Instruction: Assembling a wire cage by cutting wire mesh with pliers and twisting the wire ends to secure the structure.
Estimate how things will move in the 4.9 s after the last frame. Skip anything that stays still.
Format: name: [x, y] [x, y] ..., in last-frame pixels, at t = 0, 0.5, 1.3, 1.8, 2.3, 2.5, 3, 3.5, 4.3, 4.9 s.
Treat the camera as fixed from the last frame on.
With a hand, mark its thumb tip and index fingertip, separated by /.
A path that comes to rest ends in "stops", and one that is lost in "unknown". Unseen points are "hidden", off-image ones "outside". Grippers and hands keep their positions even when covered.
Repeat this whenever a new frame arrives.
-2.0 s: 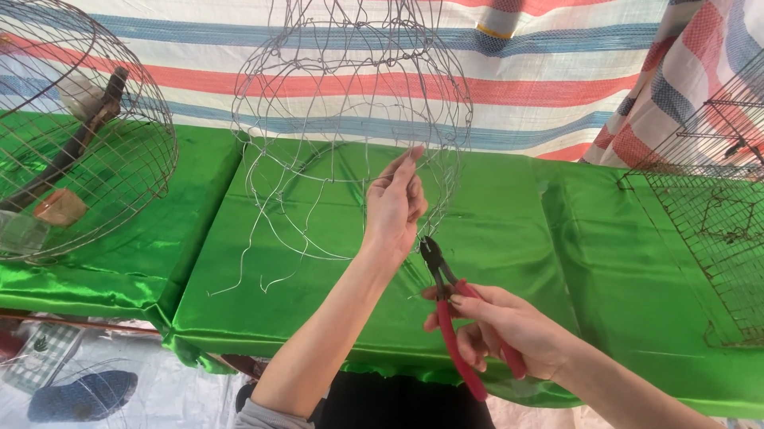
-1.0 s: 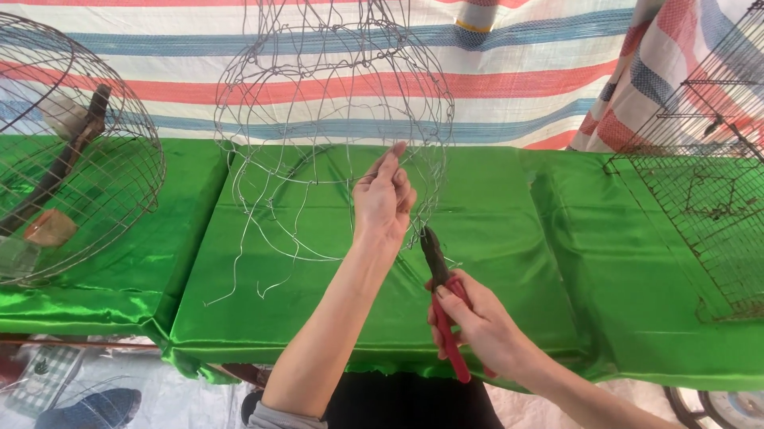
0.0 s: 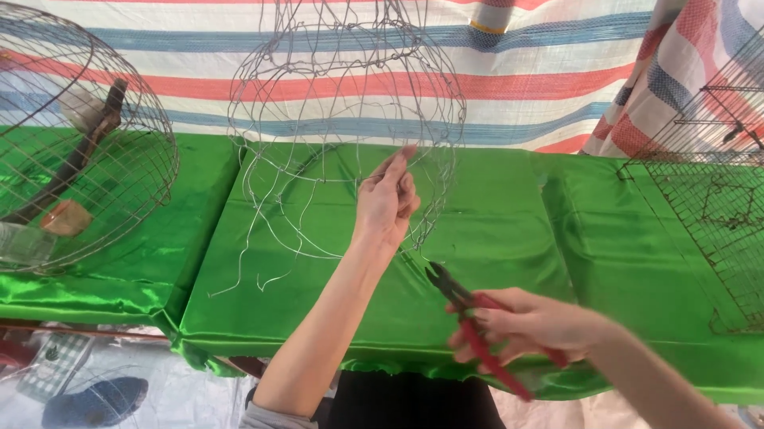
red-handled cutting pliers: [480, 319] [474, 275] [450, 238] [447, 237] [447, 237] [445, 239] [443, 237] [437, 237] stops
left hand: [403, 159]/[415, 148] [397, 162]/[407, 150] [389, 166]/[404, 153] [388, 165]/[402, 152] [385, 164]/[400, 152] stops
right hand: [479, 324]/[451, 318] [474, 259]/[444, 282] [456, 252]/[424, 238] [451, 247]/[418, 235] [454, 247]/[430, 239] [449, 252]/[415, 239] [446, 250]/[410, 236] [435, 249]/[404, 232] [432, 245]/[410, 239] [433, 245]/[397, 240]

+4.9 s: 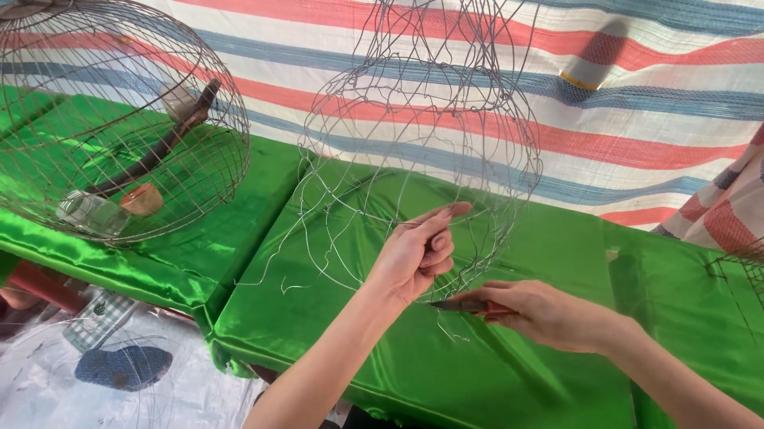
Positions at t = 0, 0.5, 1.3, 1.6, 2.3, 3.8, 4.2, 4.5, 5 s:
red-handled cutting pliers: [487, 307] [487, 307] [483, 321] [477, 320] [469, 356] [499, 355] [527, 373] [510, 358] [497, 346]
silver woven wire cage frame: [420, 162] [418, 165] [418, 163] [417, 162] [418, 162] [419, 184] [418, 194] [413, 198] [408, 196]
left hand: [448, 217]/[468, 205] [447, 217]/[467, 206] [447, 215]/[467, 204] [447, 210]/[464, 200] [454, 215]/[470, 205] [462, 293]/[462, 264] [449, 341]/[457, 325] [444, 346]/[452, 333] [444, 340]/[451, 338]
right hand: [486, 317]/[447, 301] [487, 317]/[447, 302] [479, 329]/[469, 318] [480, 331]/[474, 311] [454, 362]/[453, 360] [493, 377]/[479, 363] [518, 391]/[515, 382] [504, 377]/[512, 368] [489, 362]/[492, 341]

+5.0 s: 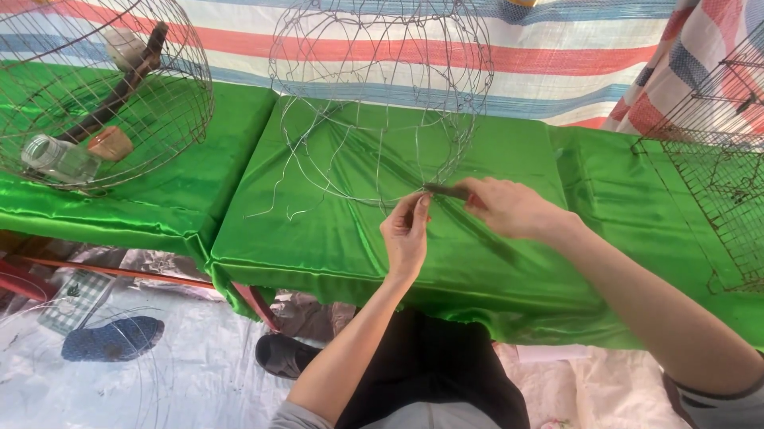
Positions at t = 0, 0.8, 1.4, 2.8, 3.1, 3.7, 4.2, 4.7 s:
red-handled cutting pliers: [468, 195] [517, 193] stops
silver woven wire cage frame: [380, 72] [388, 60] [394, 34] [397, 16] [392, 23] [398, 18] [390, 30] [393, 22]
left hand: [425, 200]/[430, 197] [438, 196]/[446, 191] [426, 164]/[422, 150] [443, 62]/[458, 57] [443, 67]/[461, 60] [442, 61]/[458, 51] [434, 62]/[449, 61] [438, 145]/[437, 118]
right hand: [463, 209]/[464, 198] [504, 195]/[523, 189] [441, 162]/[420, 154] [454, 163]/[447, 175] [443, 176]/[431, 179] [445, 167]/[430, 166] [429, 171]/[421, 161] [425, 162]/[425, 158]

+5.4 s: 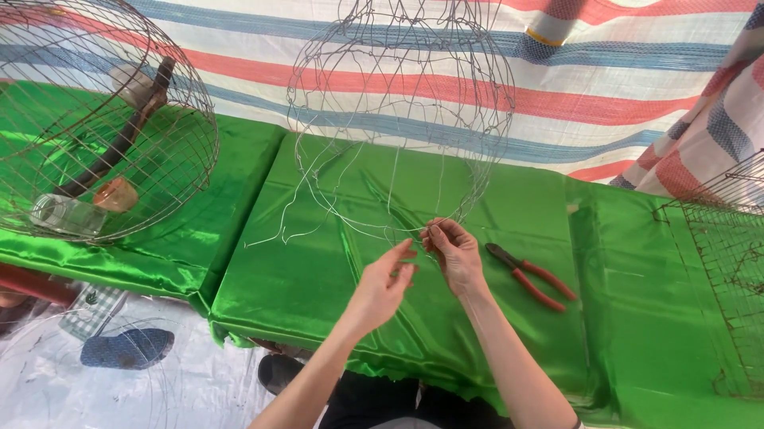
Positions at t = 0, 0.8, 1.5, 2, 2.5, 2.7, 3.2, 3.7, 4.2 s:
silver woven wire cage frame: [400, 110] [406, 96] stops
left hand: [412, 271]/[414, 241] [443, 226]/[431, 208] [448, 226]/[434, 205] [444, 225]/[434, 212] [441, 230]/[432, 217] [443, 229]/[433, 217] [443, 233]/[430, 216] [437, 231]/[428, 209] [418, 238]/[405, 212]
right hand: [432, 229]/[432, 223] [438, 211]/[439, 209] [437, 211]/[436, 207] [434, 211]/[434, 207] [432, 212]/[432, 210] [430, 213]/[431, 211] [430, 219]/[431, 217] [432, 211]/[432, 210] [439, 205]/[440, 203]

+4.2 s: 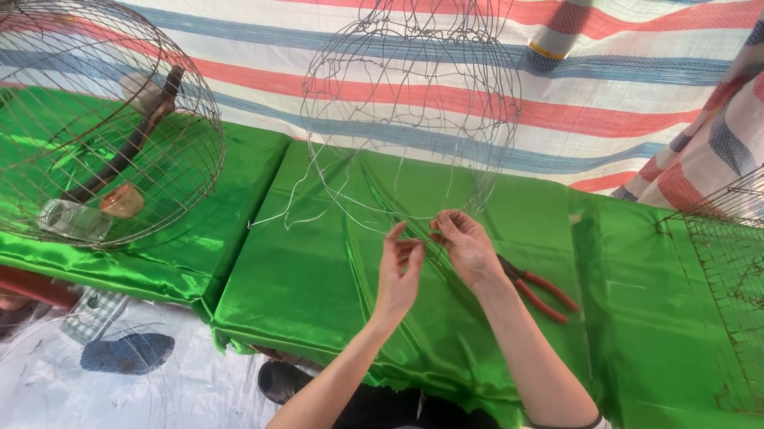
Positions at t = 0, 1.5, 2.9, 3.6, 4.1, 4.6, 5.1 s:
left hand: [419, 250]/[406, 224] [417, 247]/[427, 245] [433, 247]/[433, 230] [426, 231]/[430, 224] [434, 236]/[431, 225] [434, 237]/[430, 229] [437, 226]/[433, 221]
right hand: [440, 217]/[441, 215] [442, 200]/[442, 205] [437, 217]/[435, 220] [434, 223]/[434, 223] [436, 225]/[436, 224] [430, 227]/[431, 219] [434, 217]/[434, 218]

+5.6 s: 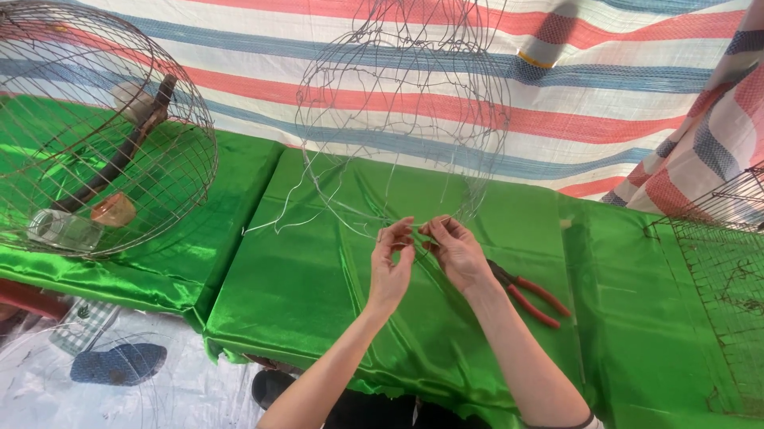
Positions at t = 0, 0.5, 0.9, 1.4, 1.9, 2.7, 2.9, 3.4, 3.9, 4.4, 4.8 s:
left hand: [412, 244]/[412, 221] [419, 276]/[424, 260] [392, 244]/[394, 235] [392, 226]/[388, 223] [417, 249]/[402, 237] [429, 223]/[407, 229] [424, 214]/[410, 219] [426, 218]/[406, 199] [439, 278]/[418, 246] [426, 214]/[398, 209] [408, 215]/[416, 215]
right hand: [435, 221]/[433, 224] [438, 205]/[438, 208] [437, 201]/[439, 204] [439, 201]/[437, 205] [435, 211]/[433, 214] [428, 219]/[429, 222] [425, 221]/[427, 225] [419, 223]/[420, 229] [424, 232]/[426, 238] [414, 239]/[417, 245] [411, 239]/[414, 247]

